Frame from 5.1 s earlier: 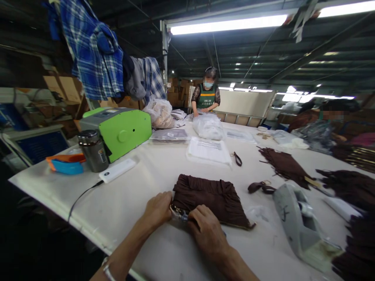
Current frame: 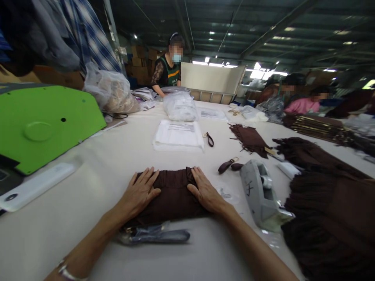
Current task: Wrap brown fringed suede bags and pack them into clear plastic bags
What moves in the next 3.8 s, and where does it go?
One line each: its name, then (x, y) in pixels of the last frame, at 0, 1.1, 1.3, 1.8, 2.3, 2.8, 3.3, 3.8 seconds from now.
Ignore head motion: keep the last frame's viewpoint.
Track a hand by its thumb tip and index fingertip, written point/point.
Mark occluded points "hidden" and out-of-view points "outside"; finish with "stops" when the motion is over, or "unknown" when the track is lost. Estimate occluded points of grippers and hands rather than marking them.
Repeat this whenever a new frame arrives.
brown fringed suede bag with wrist strap: (168, 197) (154, 200) (156, 202) (156, 202) (156, 202) (158, 199) (158, 197) (160, 207)
small clear plastic pouch: (229, 194) (217, 192) (205, 179) (155, 200) (154, 205) (157, 202) (162, 195) (162, 207)
left hand: (159, 188)/(159, 173) (184, 202)/(185, 176) (170, 176)/(177, 166) (139, 196)/(146, 180) (141, 199)/(141, 177) (161, 200)/(166, 188) (162, 184)/(163, 189) (163, 188)/(161, 176)
right hand: (188, 185)/(191, 170) (226, 188)/(225, 197) (219, 175)/(215, 180) (175, 200)/(170, 201) (196, 180)/(187, 175) (184, 174)/(178, 170) (182, 171)/(177, 170) (171, 183)/(170, 172)

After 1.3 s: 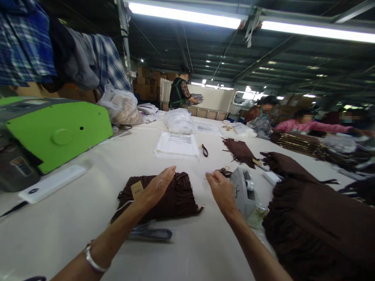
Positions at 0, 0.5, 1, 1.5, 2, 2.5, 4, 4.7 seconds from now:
brown fringed suede bag with wrist strap: (157, 198) (157, 198) (157, 198) (158, 198) (159, 195) (159, 205) (177, 184) hidden
small clear plastic pouch: (198, 178) (157, 194) (156, 199) (158, 198) (162, 193) (161, 204) hidden hidden
left hand: (172, 171)/(176, 168) (144, 191)/(149, 180) (145, 194)/(147, 176) (162, 197)/(166, 187) (162, 184)/(163, 189) (162, 189)/(161, 179) unknown
right hand: (209, 175)/(206, 180) (173, 196)/(168, 198) (191, 180)/(184, 176) (181, 177)/(176, 173) (179, 173)/(176, 173) (170, 184)/(169, 176) (177, 162)/(175, 164) (177, 154)/(179, 152)

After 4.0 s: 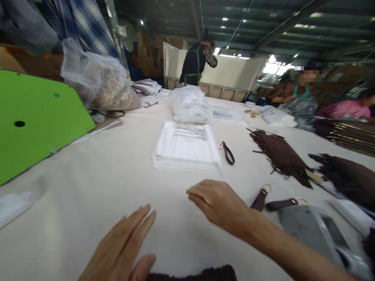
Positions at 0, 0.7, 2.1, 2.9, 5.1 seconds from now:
right hand: (192, 200)/(186, 201) (188, 161)/(190, 158) (187, 162)/(191, 160) (184, 167)/(184, 164) unknown

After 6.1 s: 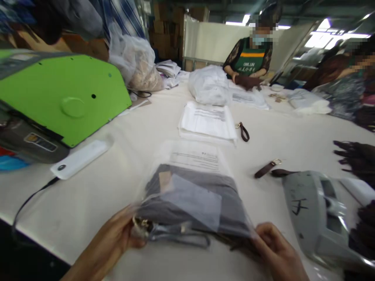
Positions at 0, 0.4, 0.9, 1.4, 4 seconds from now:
brown fringed suede bag with wrist strap: (193, 201) (192, 199) (187, 195) (178, 190) (194, 172)
small clear plastic pouch: (192, 200) (193, 195) (191, 191) (179, 183) (193, 170)
large clear plastic bag with printed text: (192, 190) (192, 188) (189, 187) (181, 186) (190, 188)
left hand: (139, 211)/(146, 213) (130, 213)/(130, 197) (241, 236)/(243, 232) (226, 212)/(226, 215) (178, 231)/(190, 224)
right hand: (252, 236)/(259, 247) (244, 221)/(251, 228) (249, 220)/(251, 226) (243, 223)/(244, 230) (202, 225)/(196, 226)

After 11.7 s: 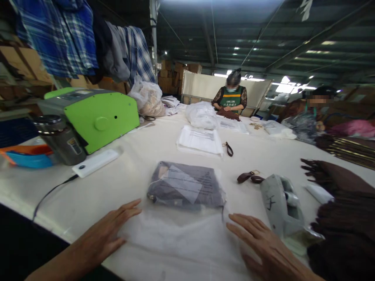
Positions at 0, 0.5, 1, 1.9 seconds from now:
large clear plastic bag with printed text: (182, 211) (182, 210) (181, 206) (184, 198)
left hand: (118, 237)/(138, 215) (122, 231)/(127, 227) unknown
right hand: (252, 250)/(229, 229) (244, 251)/(235, 239) (241, 254)/(230, 243) (237, 242)/(230, 229)

